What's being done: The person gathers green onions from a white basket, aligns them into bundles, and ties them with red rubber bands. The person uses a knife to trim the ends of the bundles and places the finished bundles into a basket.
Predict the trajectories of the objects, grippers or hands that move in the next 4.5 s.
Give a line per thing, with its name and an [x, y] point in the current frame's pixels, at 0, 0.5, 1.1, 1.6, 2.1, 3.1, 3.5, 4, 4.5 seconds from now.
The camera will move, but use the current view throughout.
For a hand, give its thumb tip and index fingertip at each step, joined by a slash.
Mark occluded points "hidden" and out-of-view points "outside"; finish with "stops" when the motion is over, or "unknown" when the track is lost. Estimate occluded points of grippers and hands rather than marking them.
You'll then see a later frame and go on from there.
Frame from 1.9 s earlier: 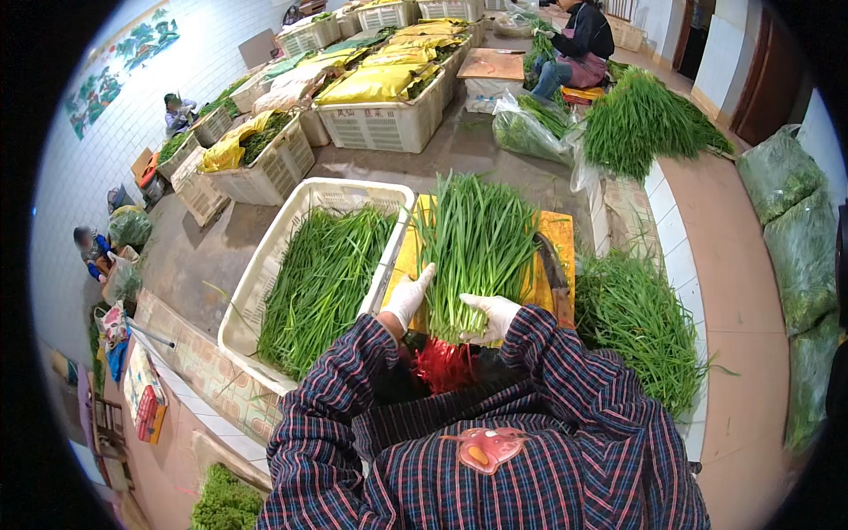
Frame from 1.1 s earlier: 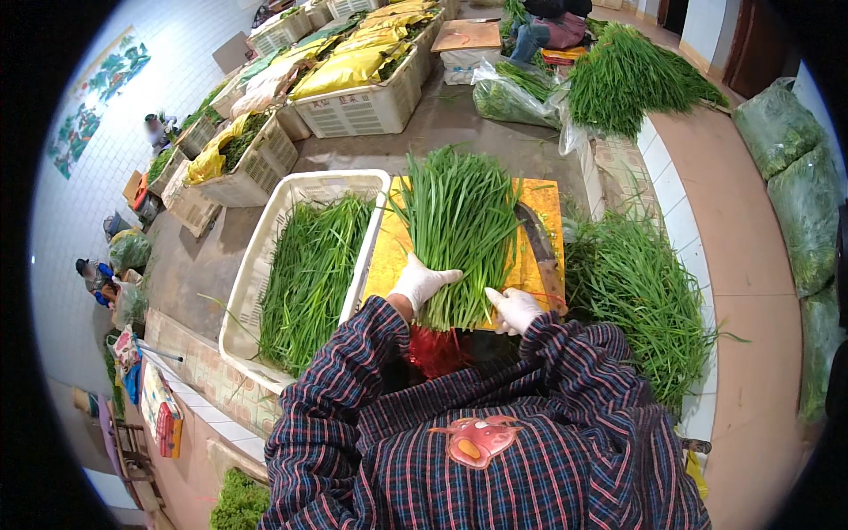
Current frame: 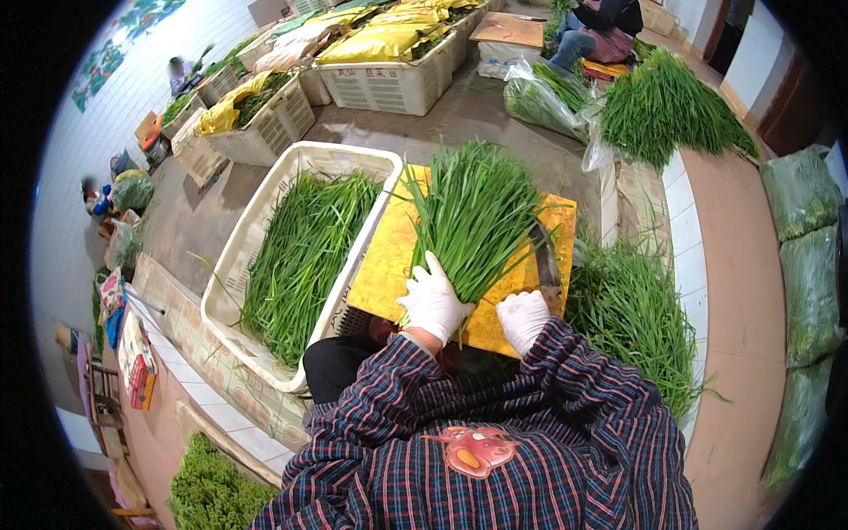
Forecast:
bunch of green onions: [472, 232] [467, 230] [460, 224] [457, 217] [454, 228] [464, 230] [451, 240] [460, 245] [461, 245]
red tie band: hidden hidden [435, 277] [418, 262] [419, 275] [423, 265] [428, 269] [423, 277] [425, 278]
left hand: [472, 306]/[426, 254] [457, 291]/[429, 258] [452, 286]/[423, 252] [458, 283]/[440, 271] [422, 290]/[422, 283] [421, 270]/[417, 268] [422, 271]/[419, 262] [415, 275]/[412, 269] [423, 282]/[418, 271]
right hand: [510, 311]/[510, 313] [429, 303]/[428, 290] [439, 291]/[439, 284] [419, 275]/[422, 270] [420, 272]/[419, 266] [428, 272]/[430, 270] [443, 281]/[444, 278] [431, 287]/[431, 281] [431, 291]/[431, 284]

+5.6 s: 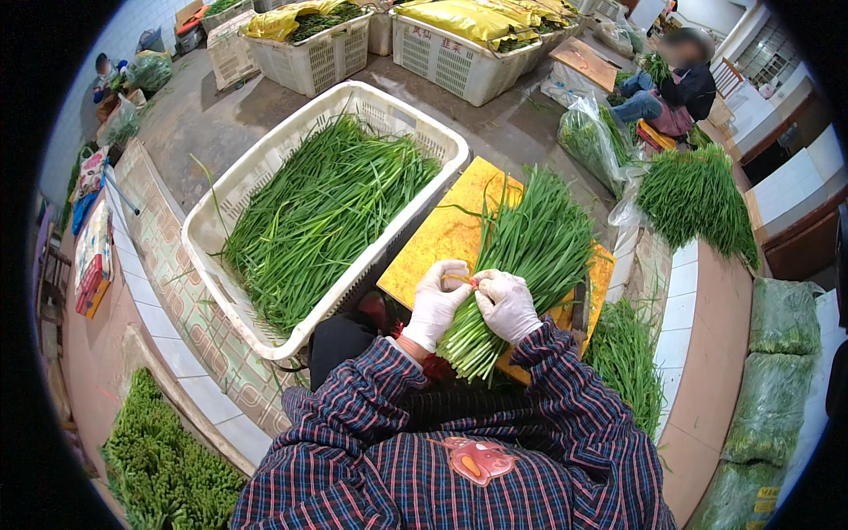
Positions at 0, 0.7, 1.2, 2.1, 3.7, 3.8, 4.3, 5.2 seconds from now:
left hand: [471, 287]/[464, 265] [473, 291]/[479, 278] [473, 288]/[472, 287] [504, 328]/[512, 327] [438, 317]/[430, 313] [437, 313]/[430, 311] [441, 313]/[444, 310] [447, 312]/[445, 308]
right hand: [478, 293]/[477, 289] [478, 294]/[481, 292] [478, 296]/[478, 293] [494, 316]/[502, 300] [504, 284]/[491, 301] [503, 284]/[491, 302] stops

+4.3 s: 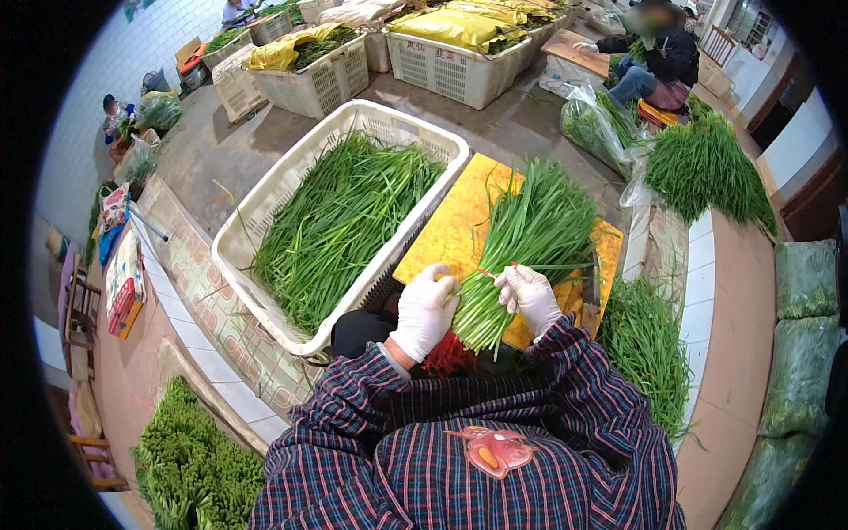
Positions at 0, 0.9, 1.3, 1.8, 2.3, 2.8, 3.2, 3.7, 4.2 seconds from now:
left hand: [452, 297]/[453, 292] [459, 296]/[456, 292] [459, 291]/[455, 291] [427, 287]/[427, 280] [456, 294]/[455, 295] [454, 294]/[452, 291] [445, 280]/[442, 277] [480, 293]/[471, 291] [490, 310]/[483, 245]

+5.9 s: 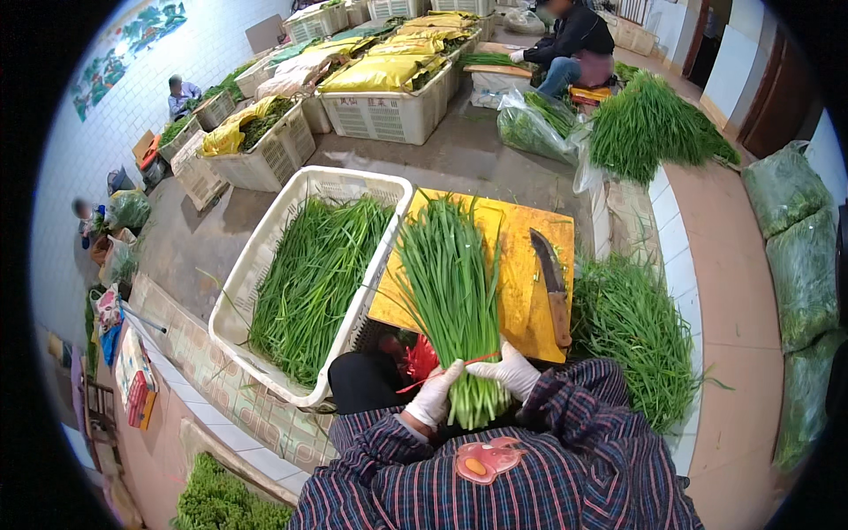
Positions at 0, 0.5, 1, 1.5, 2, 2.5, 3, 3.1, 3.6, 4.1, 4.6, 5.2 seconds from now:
bunch of green onions: [457, 307] [500, 145] [492, 163] [475, 172] [485, 190] [478, 250] [479, 250] [478, 251] [484, 250] [482, 250] [491, 248] [502, 237]
red tie band: [476, 360] [484, 320] [492, 272] [472, 272] [454, 272] [462, 281] [458, 279] [459, 282] [469, 286] [464, 284] [469, 280] [471, 290]
left hand: [454, 355]/[465, 345] [485, 247]/[481, 201] [498, 245]/[486, 207] [475, 260]/[477, 244] [488, 202]/[482, 194] [398, 275]/[395, 277] [444, 299]/[444, 284] [444, 297]/[438, 281] [470, 301]/[448, 269] [477, 310]/[439, 273] [473, 313]/[450, 258] [471, 309]/[442, 263]
right hand: [466, 371]/[477, 327] [490, 232]/[476, 211] [493, 240]/[495, 216] [488, 257]/[482, 246] [493, 206]/[476, 219] [530, 283]/[528, 283] [458, 305]/[456, 301] [469, 313]/[466, 311] [483, 325]/[495, 322] [462, 322]/[461, 325] [477, 296]/[482, 293] [443, 259]/[446, 259]

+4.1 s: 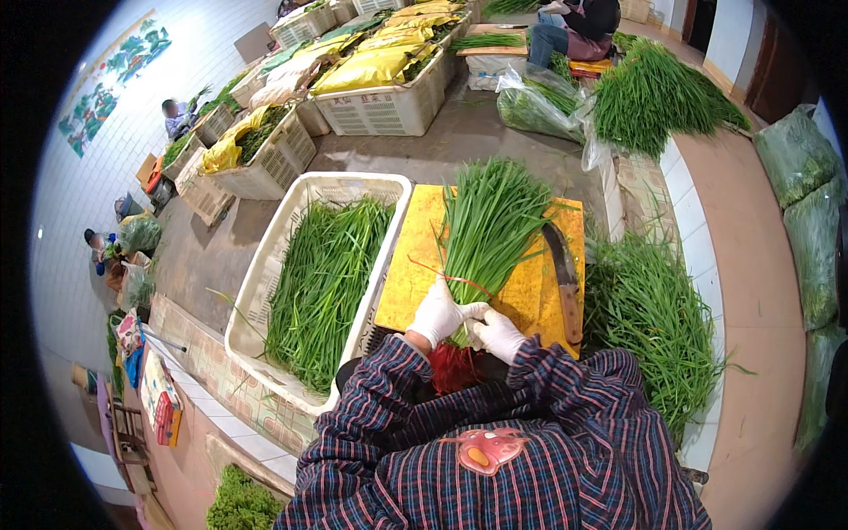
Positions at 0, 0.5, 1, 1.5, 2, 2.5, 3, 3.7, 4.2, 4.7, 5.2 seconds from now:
bunch of green onions: [482, 245] [491, 244] [503, 231] [495, 241] [488, 259] [430, 276] [422, 274] [417, 278] [414, 276] [417, 271] [423, 287]
red tie band: [468, 282] [471, 279] [473, 291] [475, 303] [477, 288] [478, 273] hidden hidden hidden hidden hidden
knife with wooden handle: [566, 278] [566, 278] [566, 278] [566, 278] [566, 278] [566, 278] [565, 257] [543, 295] [537, 282] [533, 272] [571, 267]
left hand: [483, 308]/[442, 272] [479, 312]/[449, 257] [477, 308]/[443, 262] [475, 306]/[448, 286] [477, 306]/[463, 292] [474, 317]/[462, 280] [504, 315]/[522, 255] [511, 302]/[509, 270] [509, 302]/[508, 274] [509, 301]/[509, 270] [497, 335]/[513, 291]
right hand: [469, 322]/[468, 324] [481, 294]/[486, 291] [442, 260]/[445, 259] [502, 307]/[505, 325] [477, 292]/[487, 287] [526, 219]/[533, 217] [558, 296]/[575, 273] [528, 349]/[541, 339] [517, 335]/[527, 328] [507, 320]/[516, 314] [557, 304]/[565, 294]

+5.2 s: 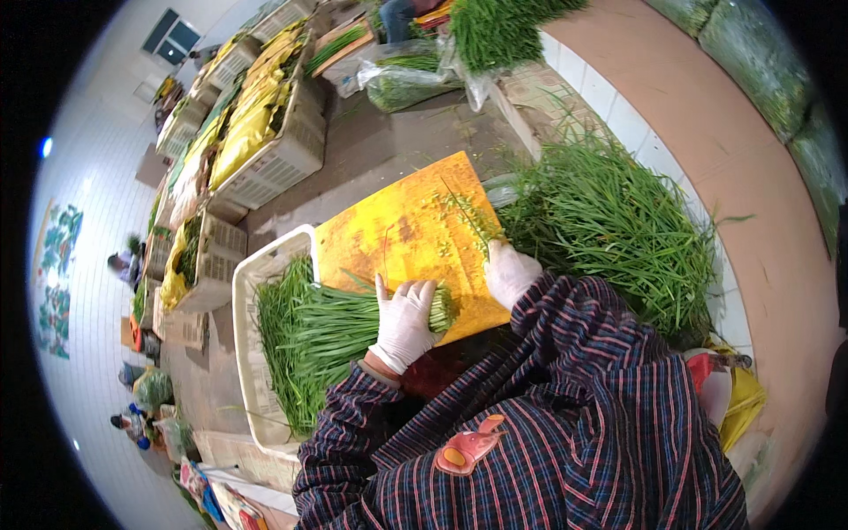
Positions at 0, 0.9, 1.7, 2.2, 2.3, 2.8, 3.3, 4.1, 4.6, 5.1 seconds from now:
bunch of green onions: [360, 318] [365, 330] [368, 295] [273, 396] [218, 476] outside outside hidden hidden hidden
red tie band: hidden hidden [421, 292] [300, 437] [249, 504] outside hidden hidden hidden hidden
knife with wooden handle: [474, 228] [446, 233] stops
left hand: [443, 329]/[432, 282] [440, 335]/[407, 286] [410, 326]/[439, 321] [262, 449]/[265, 418] [223, 519]/[216, 491] outside outside [324, 284]/[307, 280] [296, 279]/[296, 278] [319, 262]/[306, 265]
right hand: [492, 266]/[497, 250] [457, 287]/[455, 283] [433, 296]/[417, 270] [314, 442]/[296, 417] [288, 483]/[262, 446] [369, 471]/[344, 456] [394, 386]/[384, 363] [389, 344]/[377, 329] [377, 345]/[369, 336] [377, 347]/[372, 339]

